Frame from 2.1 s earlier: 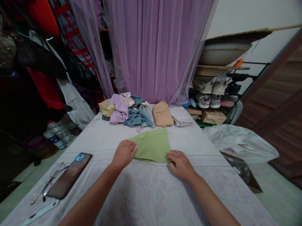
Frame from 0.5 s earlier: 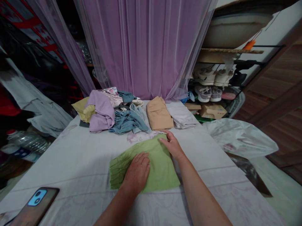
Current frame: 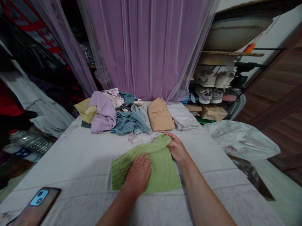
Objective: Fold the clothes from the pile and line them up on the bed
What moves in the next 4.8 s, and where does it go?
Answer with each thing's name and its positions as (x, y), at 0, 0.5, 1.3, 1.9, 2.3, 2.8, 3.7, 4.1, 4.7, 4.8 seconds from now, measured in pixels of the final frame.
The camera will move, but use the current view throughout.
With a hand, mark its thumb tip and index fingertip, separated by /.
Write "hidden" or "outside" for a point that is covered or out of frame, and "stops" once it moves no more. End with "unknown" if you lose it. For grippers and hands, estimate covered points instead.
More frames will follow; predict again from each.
light green shorts: (153, 164) (153, 164) (154, 165) (140, 168) (147, 162) (145, 165) (146, 158) (146, 163) (136, 170) (136, 170)
left hand: (149, 167)/(151, 165) (149, 167)/(152, 164) (149, 167)/(152, 164) (117, 156)/(124, 151) (117, 156)/(122, 155) (120, 155)/(122, 154) (119, 159)/(124, 156) (122, 159)/(124, 159) (129, 164)/(127, 150) (128, 162)/(127, 150)
right hand: (168, 144)/(165, 134) (170, 134)/(169, 130) (160, 136)/(158, 133) (145, 158)/(141, 156) (122, 183)/(120, 170) (122, 181)/(123, 169) (123, 172)/(125, 168) (125, 175)/(123, 172) (132, 154)/(132, 152) (132, 155)/(132, 152)

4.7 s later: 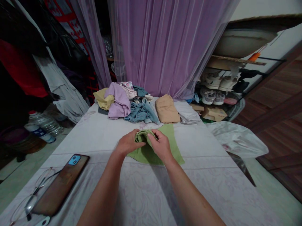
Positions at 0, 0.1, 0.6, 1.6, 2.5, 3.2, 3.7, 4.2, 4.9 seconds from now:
light green shorts: (150, 147) (150, 147) (149, 145) (149, 144) (152, 117) (162, 146) (163, 146) (169, 148) (157, 137)
left hand: (143, 143)/(140, 133) (143, 141)/(141, 133) (141, 138)/(139, 136) (142, 139)/(141, 137) (123, 96)/(122, 96) (154, 99)/(151, 94) (169, 118)/(169, 105) (154, 129)/(162, 130) (154, 156)/(158, 151)
right hand: (149, 133)/(148, 133) (149, 133)/(148, 132) (149, 128)/(146, 126) (151, 126)/(148, 125) (183, 96)/(179, 97) (173, 120)/(168, 123) (175, 114)/(170, 106) (187, 113)/(179, 113) (182, 133)/(183, 129)

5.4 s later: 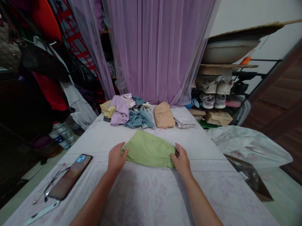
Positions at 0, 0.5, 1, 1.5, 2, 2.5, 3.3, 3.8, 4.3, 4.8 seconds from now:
left hand: (127, 148)/(126, 143) (126, 148)/(125, 148) (133, 156)/(135, 150) (127, 161)/(127, 153) (117, 162)/(121, 160) (118, 166)/(121, 166) (122, 166)/(128, 164) (114, 165)/(122, 161) (118, 166)/(126, 159) (118, 168)/(125, 155)
right hand: (172, 153)/(174, 144) (165, 160)/(162, 155) (164, 160)/(161, 156) (165, 160)/(162, 157) (168, 160)/(165, 159) (168, 161)/(165, 159) (158, 153)/(155, 152) (127, 169)/(125, 164) (127, 168)/(125, 165) (127, 166)/(126, 166)

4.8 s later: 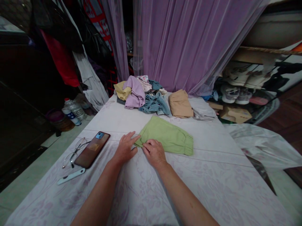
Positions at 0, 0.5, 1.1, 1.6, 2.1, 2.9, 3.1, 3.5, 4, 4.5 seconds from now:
left hand: (134, 148)/(140, 137) (137, 146)/(141, 142) (135, 144)/(139, 141) (143, 135)/(145, 134) (150, 124)/(148, 125) (150, 127)/(148, 121) (162, 146)/(163, 137) (158, 141)/(159, 132) (156, 137)/(157, 130) (155, 136)/(156, 129)
right hand: (143, 147)/(142, 146) (144, 146)/(141, 147) (169, 151)/(166, 149) (169, 149)/(168, 150) (172, 145)/(171, 145) (172, 145)/(171, 143) (173, 145)/(171, 144) (173, 145)/(171, 146) (159, 148)/(160, 138) (170, 158)/(170, 145)

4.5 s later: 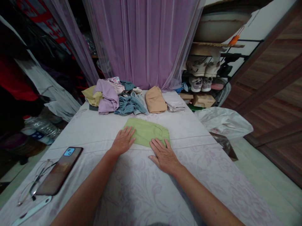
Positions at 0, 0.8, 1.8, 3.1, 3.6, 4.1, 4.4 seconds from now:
light green shorts: (146, 132) (145, 133) (145, 132) (145, 131) (145, 135) (143, 139) (142, 140)
left hand: (134, 138)/(135, 130) (122, 134)/(120, 132) (126, 136)/(122, 132) (129, 141)/(131, 132) (123, 119)/(122, 120) (124, 126)/(122, 121) (139, 136)/(138, 128)
right hand: (149, 156)/(148, 143) (158, 152)/(154, 146) (138, 150)/(136, 142) (163, 139)/(153, 135) (163, 128)/(164, 131) (157, 124)/(155, 121) (141, 138)/(141, 130)

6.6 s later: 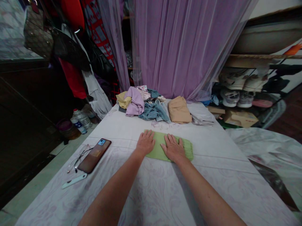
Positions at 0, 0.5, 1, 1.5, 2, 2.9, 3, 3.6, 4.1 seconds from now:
left hand: (155, 140)/(154, 133) (154, 139)/(153, 133) (161, 143)/(161, 138) (140, 140)/(141, 141) (144, 141)/(142, 141) (145, 136)/(141, 140) (146, 134)/(142, 139) (145, 128)/(143, 131) (147, 127)/(144, 130)
right hand: (162, 143)/(165, 136) (180, 147)/(179, 140) (193, 146)/(192, 141) (190, 147)/(188, 142) (189, 147)/(188, 143) (191, 147)/(190, 149) (188, 148)/(189, 149) stops

